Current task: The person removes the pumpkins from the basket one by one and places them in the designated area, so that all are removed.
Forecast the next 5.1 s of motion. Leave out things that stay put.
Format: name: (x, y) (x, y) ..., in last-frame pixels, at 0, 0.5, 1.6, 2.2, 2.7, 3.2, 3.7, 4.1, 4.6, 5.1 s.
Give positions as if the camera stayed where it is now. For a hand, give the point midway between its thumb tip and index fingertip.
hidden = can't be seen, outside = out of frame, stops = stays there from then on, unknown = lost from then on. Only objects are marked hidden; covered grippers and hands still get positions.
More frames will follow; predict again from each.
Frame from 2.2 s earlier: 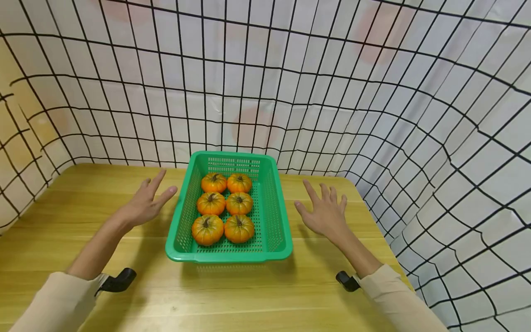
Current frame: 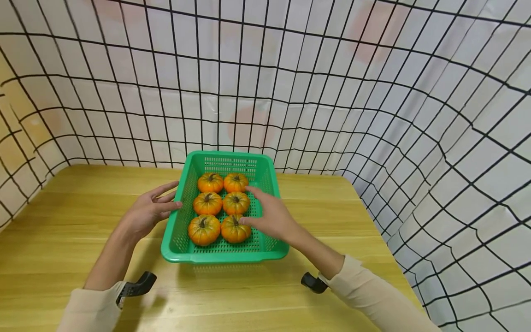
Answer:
right hand: (246, 202) (238, 209) (234, 218) (234, 220) (233, 223) (233, 225) (233, 226) (234, 226) (233, 224) (234, 220)

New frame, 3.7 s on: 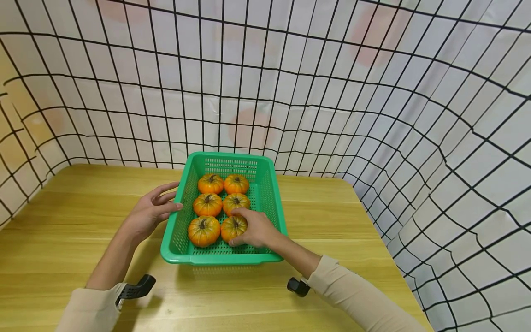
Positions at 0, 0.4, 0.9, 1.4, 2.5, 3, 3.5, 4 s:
small orange pumpkin: (234, 229) (234, 229) (234, 227) (235, 224) (263, 189) (289, 182) (301, 179) (301, 180)
right hand: (233, 227) (234, 227) (233, 225) (234, 221) (262, 188) (289, 179) (303, 177) (303, 177)

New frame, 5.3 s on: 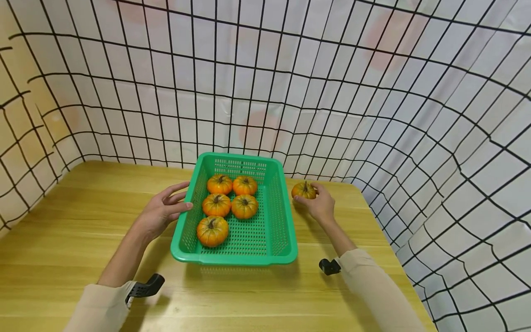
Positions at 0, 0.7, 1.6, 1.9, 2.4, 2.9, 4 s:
right hand: (307, 190) (305, 194) (306, 194) (305, 194) (305, 194) (309, 190) (303, 178)

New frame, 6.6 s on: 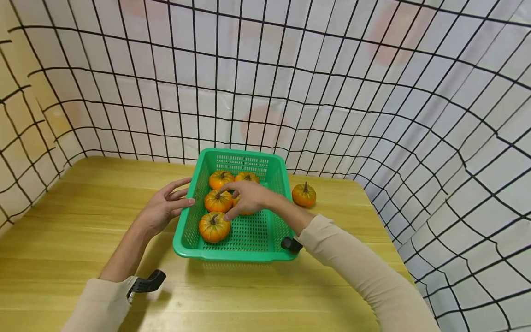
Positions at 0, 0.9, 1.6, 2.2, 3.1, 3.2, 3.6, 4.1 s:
right hand: (225, 206) (215, 217) (216, 222) stops

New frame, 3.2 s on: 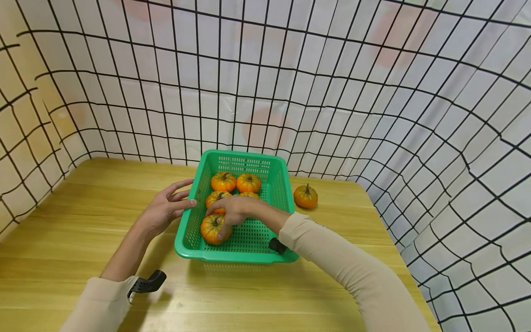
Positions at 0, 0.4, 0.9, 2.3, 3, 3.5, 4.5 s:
small orange pumpkin: (216, 229) (216, 229) (216, 229) (218, 216) (224, 205) (241, 200) (272, 189)
right hand: (215, 226) (216, 227) (216, 226) (218, 215) (225, 204) (239, 197) (272, 186)

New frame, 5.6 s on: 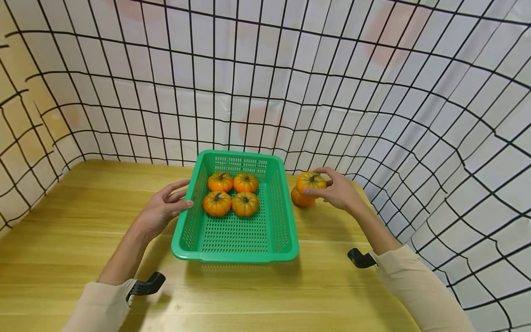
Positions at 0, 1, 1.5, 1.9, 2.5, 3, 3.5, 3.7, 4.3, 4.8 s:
small orange pumpkin: (311, 184) (331, 191) (331, 193) (329, 198) stops
right hand: (312, 181) (333, 185) (334, 188) (333, 192) (332, 194) (333, 194) (333, 193) (332, 193) (335, 192) (341, 186)

